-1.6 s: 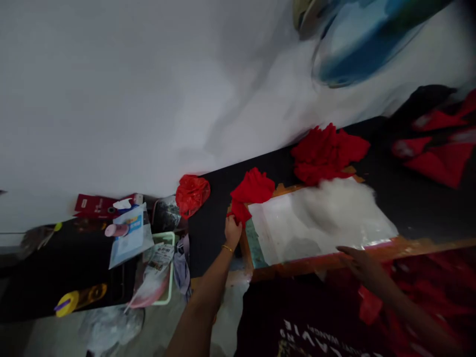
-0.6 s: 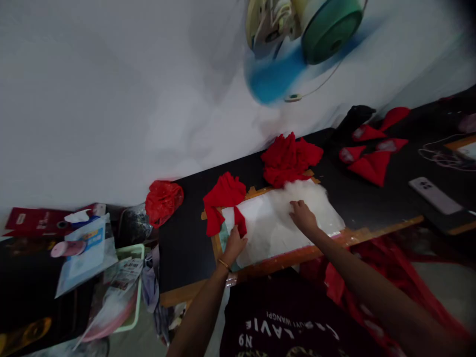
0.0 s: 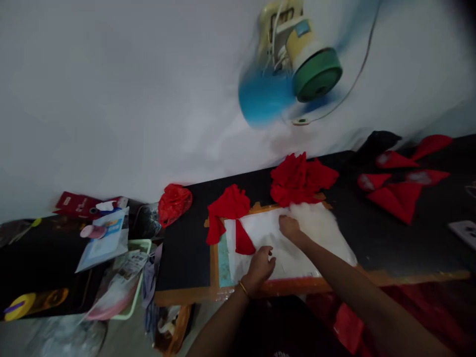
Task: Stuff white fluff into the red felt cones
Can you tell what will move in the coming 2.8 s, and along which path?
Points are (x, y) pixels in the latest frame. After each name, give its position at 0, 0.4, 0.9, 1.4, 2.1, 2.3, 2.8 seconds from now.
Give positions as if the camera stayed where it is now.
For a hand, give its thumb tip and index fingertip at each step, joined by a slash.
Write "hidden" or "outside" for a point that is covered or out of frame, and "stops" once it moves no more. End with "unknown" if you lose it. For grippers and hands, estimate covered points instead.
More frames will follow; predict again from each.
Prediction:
red felt cone: (243, 240) (243, 240) (243, 240) (243, 240) (251, 244) (255, 241) (245, 239)
small tuft of white fluff: (277, 224) (276, 233) (278, 231) (261, 259) (269, 251) (256, 248) hidden
left hand: (273, 260)/(273, 249) (276, 237)/(277, 228) (261, 231)/(261, 234) (263, 264)/(263, 259) (247, 242)/(249, 242) (250, 241)/(250, 242) (259, 248)/(262, 247)
right hand: (281, 225)/(280, 220) (283, 232)/(279, 232) (286, 232)/(281, 229) (264, 258)/(261, 260) (269, 251)/(272, 250) (257, 248)/(257, 247) (254, 252)/(255, 253)

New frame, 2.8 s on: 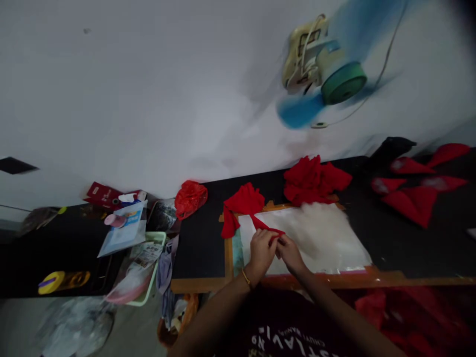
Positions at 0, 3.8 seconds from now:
red felt cone: (265, 226) (276, 246)
left hand: (277, 236)/(280, 236) (272, 226)/(267, 221)
right hand: (272, 239)/(272, 241) (269, 264)/(261, 239)

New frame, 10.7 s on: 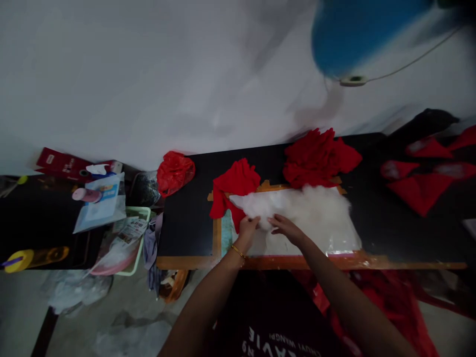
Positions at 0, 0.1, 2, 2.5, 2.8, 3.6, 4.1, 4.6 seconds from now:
left hand: (262, 217)/(260, 220) (263, 218)/(260, 221) (268, 218)/(264, 211) (267, 220)/(266, 217) (268, 219)/(267, 221) (268, 230)/(267, 224) (264, 222)/(263, 221) (268, 222)/(266, 215)
right hand: (267, 218)/(266, 220) (266, 220)/(267, 223) (274, 211)/(272, 214) (276, 208)/(275, 210) (272, 226)/(274, 228) (273, 223)/(274, 227) (271, 220)/(272, 224) (266, 218)/(267, 222)

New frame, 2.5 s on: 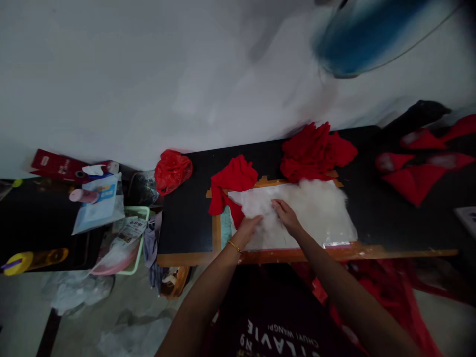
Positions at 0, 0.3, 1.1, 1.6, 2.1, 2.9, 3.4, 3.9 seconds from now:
left hand: (265, 215)/(264, 213) (267, 215)/(266, 216) (267, 225)/(266, 220) (263, 217)/(262, 216) (267, 218)/(265, 211) (265, 212)/(262, 207) (266, 212)/(261, 205) (261, 211)/(261, 214)
right hand: (274, 203)/(274, 205) (271, 221)/(272, 223) (272, 218)/(273, 223) (269, 215)/(271, 220) (265, 213)/(266, 218) (271, 213)/(273, 217) (276, 213)/(277, 217) (275, 204)/(274, 207)

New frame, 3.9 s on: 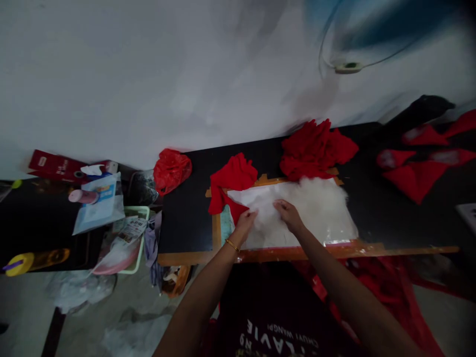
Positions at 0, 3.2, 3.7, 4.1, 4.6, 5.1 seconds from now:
left hand: (260, 210)/(260, 213) (252, 210)/(251, 212) (254, 208)/(253, 212) (259, 216)/(258, 218) (253, 213)/(251, 211) (250, 212)/(247, 204)

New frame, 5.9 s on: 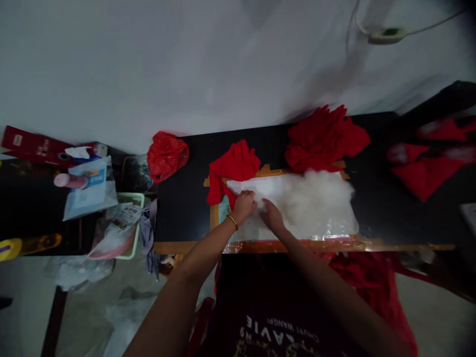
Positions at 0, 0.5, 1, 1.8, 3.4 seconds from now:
red felt cone: (232, 197) (236, 204) (238, 204) (240, 202) (256, 197)
large wad of white fluff: (260, 202) (260, 198) (265, 203) (274, 220) hidden
left hand: (254, 202)/(257, 196) (258, 203)/(258, 196) (262, 199)/(266, 204) (242, 213)/(241, 212) (265, 215)/(266, 209)
right hand: (261, 212)/(260, 199) (263, 207)/(264, 195) (261, 208)/(268, 198) (275, 218)/(275, 213) unknown

